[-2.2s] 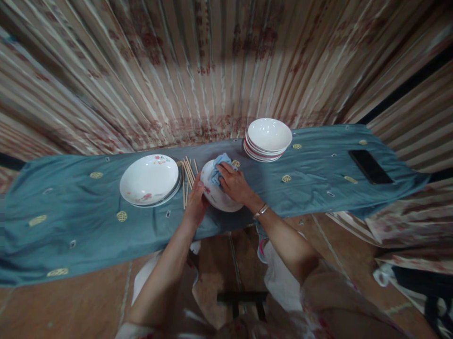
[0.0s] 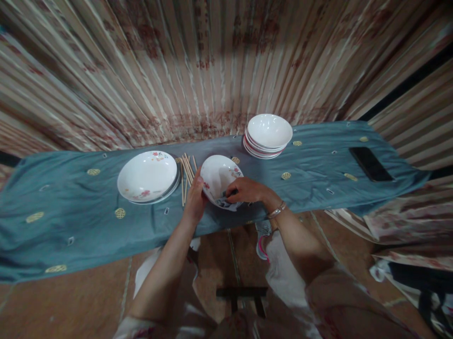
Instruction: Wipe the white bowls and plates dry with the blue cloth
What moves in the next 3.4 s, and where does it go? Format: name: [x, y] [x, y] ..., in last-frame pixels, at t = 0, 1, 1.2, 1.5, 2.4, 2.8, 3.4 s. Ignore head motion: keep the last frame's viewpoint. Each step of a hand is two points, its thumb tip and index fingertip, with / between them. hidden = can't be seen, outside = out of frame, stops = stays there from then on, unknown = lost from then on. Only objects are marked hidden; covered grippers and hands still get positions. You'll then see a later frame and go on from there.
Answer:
blue cloth: [226, 200] [211, 193] [209, 188] [211, 178] [216, 169] [221, 167] [227, 168]
right hand: [228, 201]/[227, 204] [207, 195]/[200, 185] [207, 191]/[199, 178] [208, 188]/[201, 172] [216, 181]/[212, 165] [219, 179]/[217, 165] [225, 179]/[224, 172]

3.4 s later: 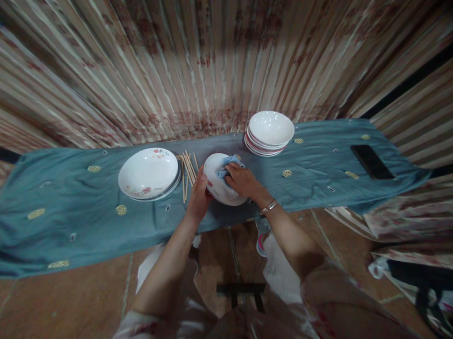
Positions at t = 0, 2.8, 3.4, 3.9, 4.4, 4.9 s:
blue cloth: [228, 166] [214, 177] [219, 161] [232, 159] [238, 168] [238, 188]
right hand: [226, 177]/[225, 170] [214, 180]/[203, 169] [220, 175]/[213, 157] [230, 175]/[225, 161] [238, 179]/[237, 180] [240, 191]/[238, 190]

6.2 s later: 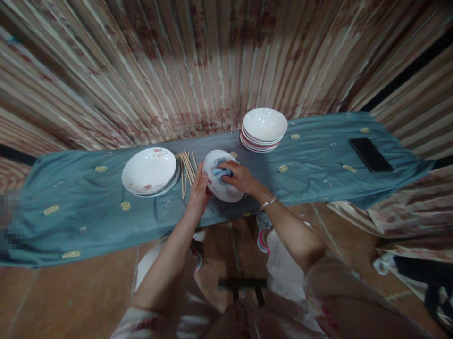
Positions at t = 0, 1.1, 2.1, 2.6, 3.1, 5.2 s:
blue cloth: [222, 170] [222, 189] [212, 164] [222, 158] [234, 163] [208, 186]
right hand: [223, 177]/[215, 169] [219, 194]/[222, 196] [214, 169]/[203, 155] [222, 159]/[217, 149] [236, 166]/[236, 161] [206, 187]/[197, 180]

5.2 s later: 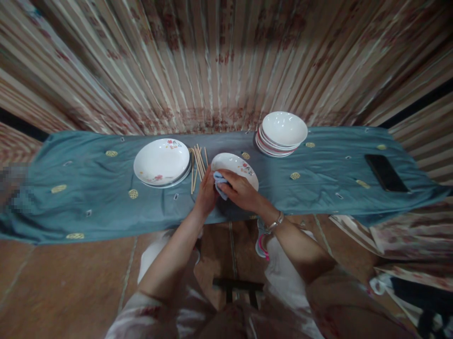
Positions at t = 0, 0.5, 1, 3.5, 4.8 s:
blue cloth: [220, 184] [219, 169] [233, 171] [225, 161] [237, 188]
right hand: [219, 185]/[210, 176] [220, 177]/[215, 161] [232, 174]/[229, 165] [226, 172]/[225, 153] [237, 190]/[242, 194]

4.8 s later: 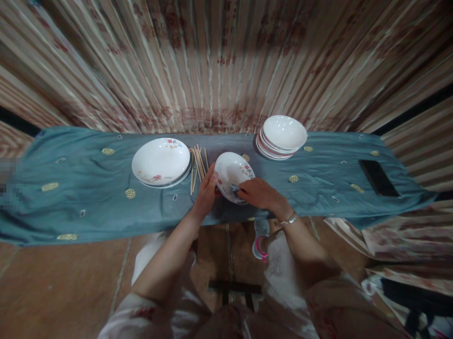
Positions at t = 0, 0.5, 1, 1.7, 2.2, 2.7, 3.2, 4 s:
white floral bowl: [234, 177] [234, 175] [235, 173] [236, 172] [230, 164] [223, 159] stops
blue cloth: [236, 189] [226, 193] [238, 186] [253, 177] [257, 166] [217, 155] [224, 149] [238, 141]
right hand: [237, 191]/[242, 195] [227, 202]/[225, 195] [237, 192]/[230, 186] [251, 183]/[242, 177] [268, 151]/[240, 152] [232, 155]/[226, 135] [214, 163]/[208, 147] [241, 145]/[237, 131]

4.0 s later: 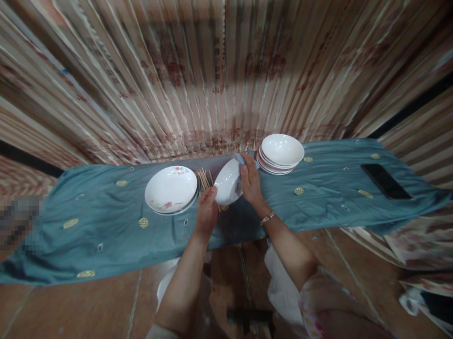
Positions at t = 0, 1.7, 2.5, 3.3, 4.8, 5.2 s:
blue cloth: [241, 163] hidden [245, 180] [241, 193] [227, 177] [231, 171]
left hand: [219, 186]/[221, 188] [213, 183]/[216, 180] [204, 182]/[206, 175] [205, 182]/[206, 176] [214, 180]/[225, 176] [225, 186]/[224, 182]

